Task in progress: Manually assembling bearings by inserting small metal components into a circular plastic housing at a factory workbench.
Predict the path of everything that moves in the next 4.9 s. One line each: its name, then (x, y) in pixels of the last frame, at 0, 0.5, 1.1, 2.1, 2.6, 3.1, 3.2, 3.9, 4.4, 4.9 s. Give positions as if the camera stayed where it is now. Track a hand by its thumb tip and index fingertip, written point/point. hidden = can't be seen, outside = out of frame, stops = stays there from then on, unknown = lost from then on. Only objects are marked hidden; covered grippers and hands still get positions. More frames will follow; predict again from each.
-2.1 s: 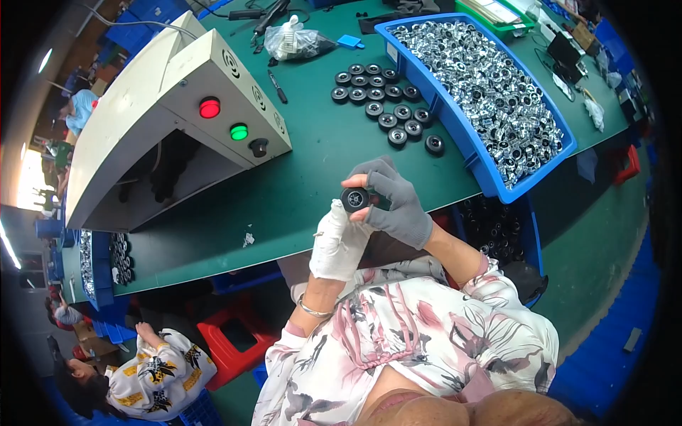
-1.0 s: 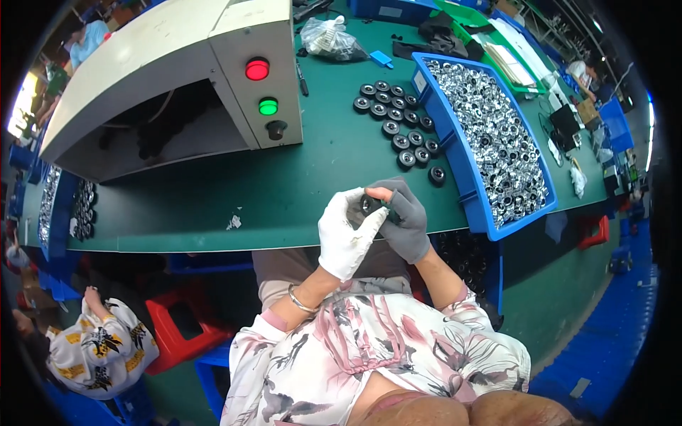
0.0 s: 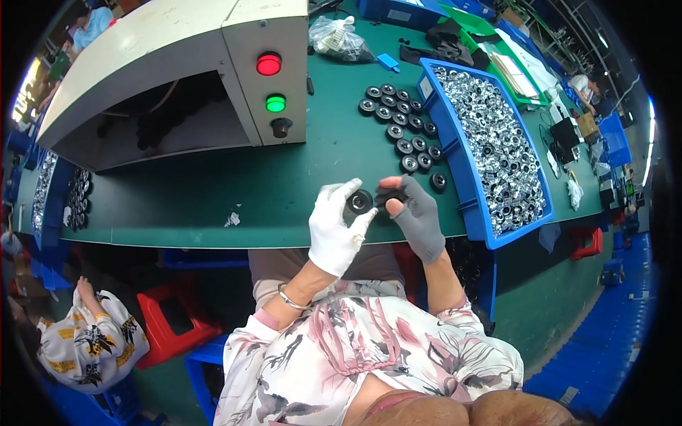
black toy wheel with chrome hub: (360, 201) (364, 202) (359, 211) (360, 208) (365, 203) (364, 209) (363, 208) (370, 139) (367, 131) (375, 135)
left hand: (369, 212)/(358, 185) (363, 211)/(359, 196) (355, 212)/(351, 189) (342, 194)/(364, 195) (345, 200)/(355, 193) (348, 204)/(357, 196) (348, 203)/(359, 196) (294, 217)/(300, 202) (187, 136)/(187, 123) (187, 119)/(182, 109)
right hand: (383, 207)/(380, 185) (374, 199)/(370, 197) (365, 218)/(362, 193) (359, 220)/(360, 191) (361, 216)/(369, 188) (373, 203)/(362, 197) (372, 205)/(363, 195) (371, 146)/(375, 128) (371, 138)/(378, 130) (400, 150)/(407, 136)

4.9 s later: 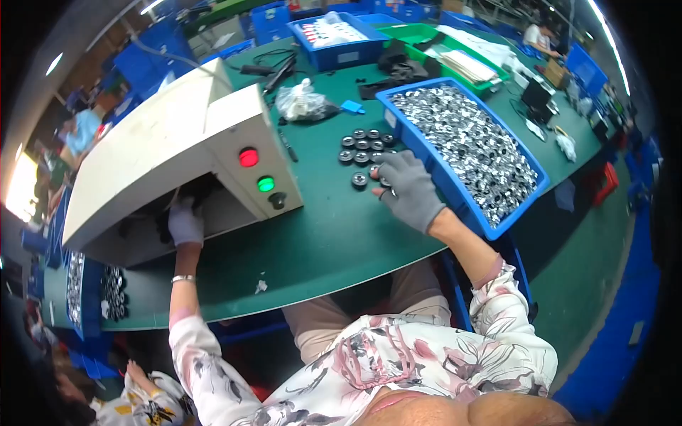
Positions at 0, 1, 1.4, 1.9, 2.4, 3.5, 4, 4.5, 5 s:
black rubber toy tire: hidden (351, 245) (346, 244) (357, 244) (357, 245) (359, 250) (361, 258) (325, 247) (338, 242)
chrome wheel hub: hidden hidden (367, 217) (367, 217) (367, 217) (367, 217) (367, 217) (364, 222) (346, 245)
left hand: (198, 207)/(191, 199) (351, 254)/(350, 242) (346, 251)/(348, 246) (354, 252)/(355, 243) (355, 252)/(349, 236) (369, 262)/(361, 257) (365, 266)/(361, 245) (307, 247)/(324, 243) (334, 247)/(341, 242)
right hand: (385, 186)/(386, 172) (409, 219)/(406, 204) (370, 242)/(367, 230) (365, 257)/(366, 252) (366, 256)/(371, 247) (369, 254)/(368, 255) (374, 264)/(368, 253) (367, 231)/(361, 218) (355, 249)/(350, 238)

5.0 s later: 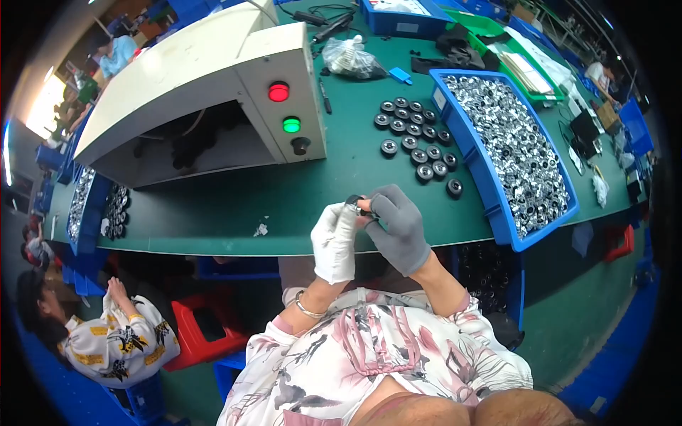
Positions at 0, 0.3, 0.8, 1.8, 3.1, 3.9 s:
black rubber toy tire: (354, 204) (358, 212) (368, 212) (365, 238) (370, 208) (372, 214)
left hand: (348, 208)/(356, 206) (363, 214)/(366, 207) (369, 222)/(369, 210) (375, 244)/(371, 231) (372, 218)/(368, 204) (376, 225)/(372, 208)
right hand: (369, 217)/(366, 204) (374, 224)/(370, 211) (373, 225)/(373, 203) (378, 242)/(383, 231) (380, 216)/(379, 204) (386, 224)/(381, 211)

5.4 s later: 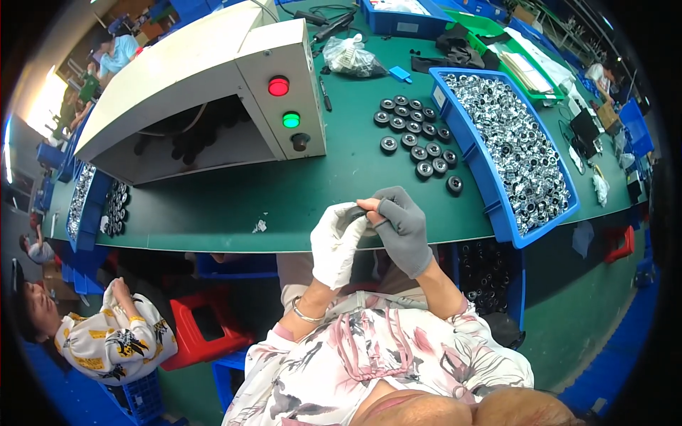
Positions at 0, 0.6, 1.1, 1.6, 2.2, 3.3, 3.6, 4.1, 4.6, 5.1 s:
chrome wheel hub: hidden hidden (368, 221) hidden hidden (366, 212) (359, 212) (355, 213) (361, 211) (366, 207)
left hand: (363, 219)/(360, 205) (365, 225)/(364, 208) (364, 223)/(354, 200) (363, 222)/(357, 205) (363, 223)/(356, 197) (363, 219)/(360, 194) (356, 219)/(347, 193) (348, 217)/(349, 190) (347, 205)/(364, 202) (345, 200)/(363, 204)
right hand: (373, 212)/(368, 204) (379, 218)/(378, 206) (379, 213)/(369, 206) (375, 216)/(364, 202) (374, 217)/(366, 207) (380, 211)/(368, 197) (371, 218)/(360, 198) (355, 230)/(352, 196) (358, 225)/(358, 197) (355, 223)/(354, 191)

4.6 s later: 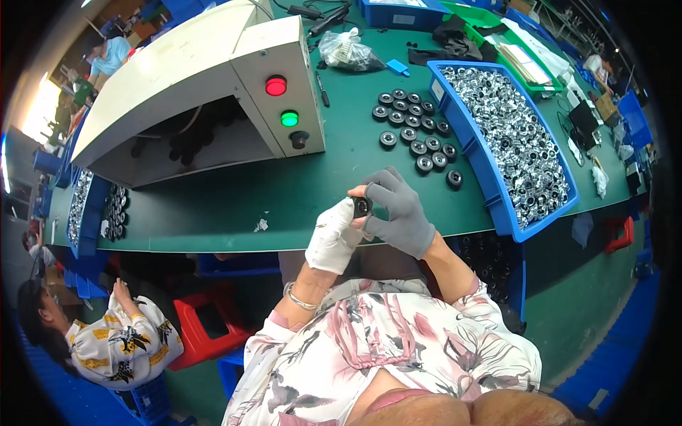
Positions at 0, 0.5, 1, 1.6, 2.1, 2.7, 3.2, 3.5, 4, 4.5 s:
black rubber toy tire: (360, 207) (356, 204) (370, 200) (379, 241) (371, 120) (381, 125) stops
chrome wheel hub: (362, 207) (367, 203) (371, 199) (377, 242) hidden hidden hidden hidden hidden hidden
black rubber toy tire: hidden hidden hidden hidden hidden hidden hidden (235, 117) (311, 210) (342, 222)
left hand: (348, 201)/(365, 197) (346, 196)/(364, 199) (359, 198)/(371, 196) (374, 243)/(385, 242) (362, 232)/(370, 230) (211, 141)/(210, 134) (246, 109)/(246, 102) (243, 119)/(236, 112) (314, 220)/(314, 205) (342, 230)/(343, 207)
right hand: (359, 221)/(359, 193) (356, 219)/(354, 187) (370, 216)/(367, 188) (378, 257)/(377, 227) (367, 126)/(376, 115) (385, 127)/(392, 112) (436, 160)/(439, 149) (487, 162)/(489, 151) (325, 226)/(322, 211) (354, 233)/(357, 224)

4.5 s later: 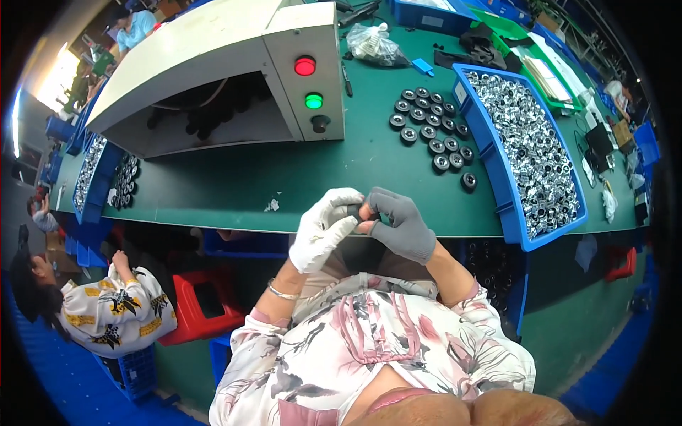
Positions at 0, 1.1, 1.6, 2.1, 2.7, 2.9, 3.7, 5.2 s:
black rubber toy tire: (354, 212) (366, 210) (361, 210) (360, 207) (362, 212) (361, 211) (376, 208) (405, 195)
left hand: (353, 220)/(356, 197) (371, 226)/(364, 218) (364, 226)/(360, 219) (357, 215)/(357, 196) (355, 212)/(360, 202) (356, 209)/(359, 202) (378, 224)/(372, 195) (393, 194)/(404, 184)
right hand: (364, 224)/(369, 216) (373, 216)/(375, 217) (369, 222)/(373, 221) (366, 226)/(373, 220) (363, 230)/(377, 220) (372, 214)/(381, 207) (382, 215)/(379, 189) (419, 203)/(417, 188)

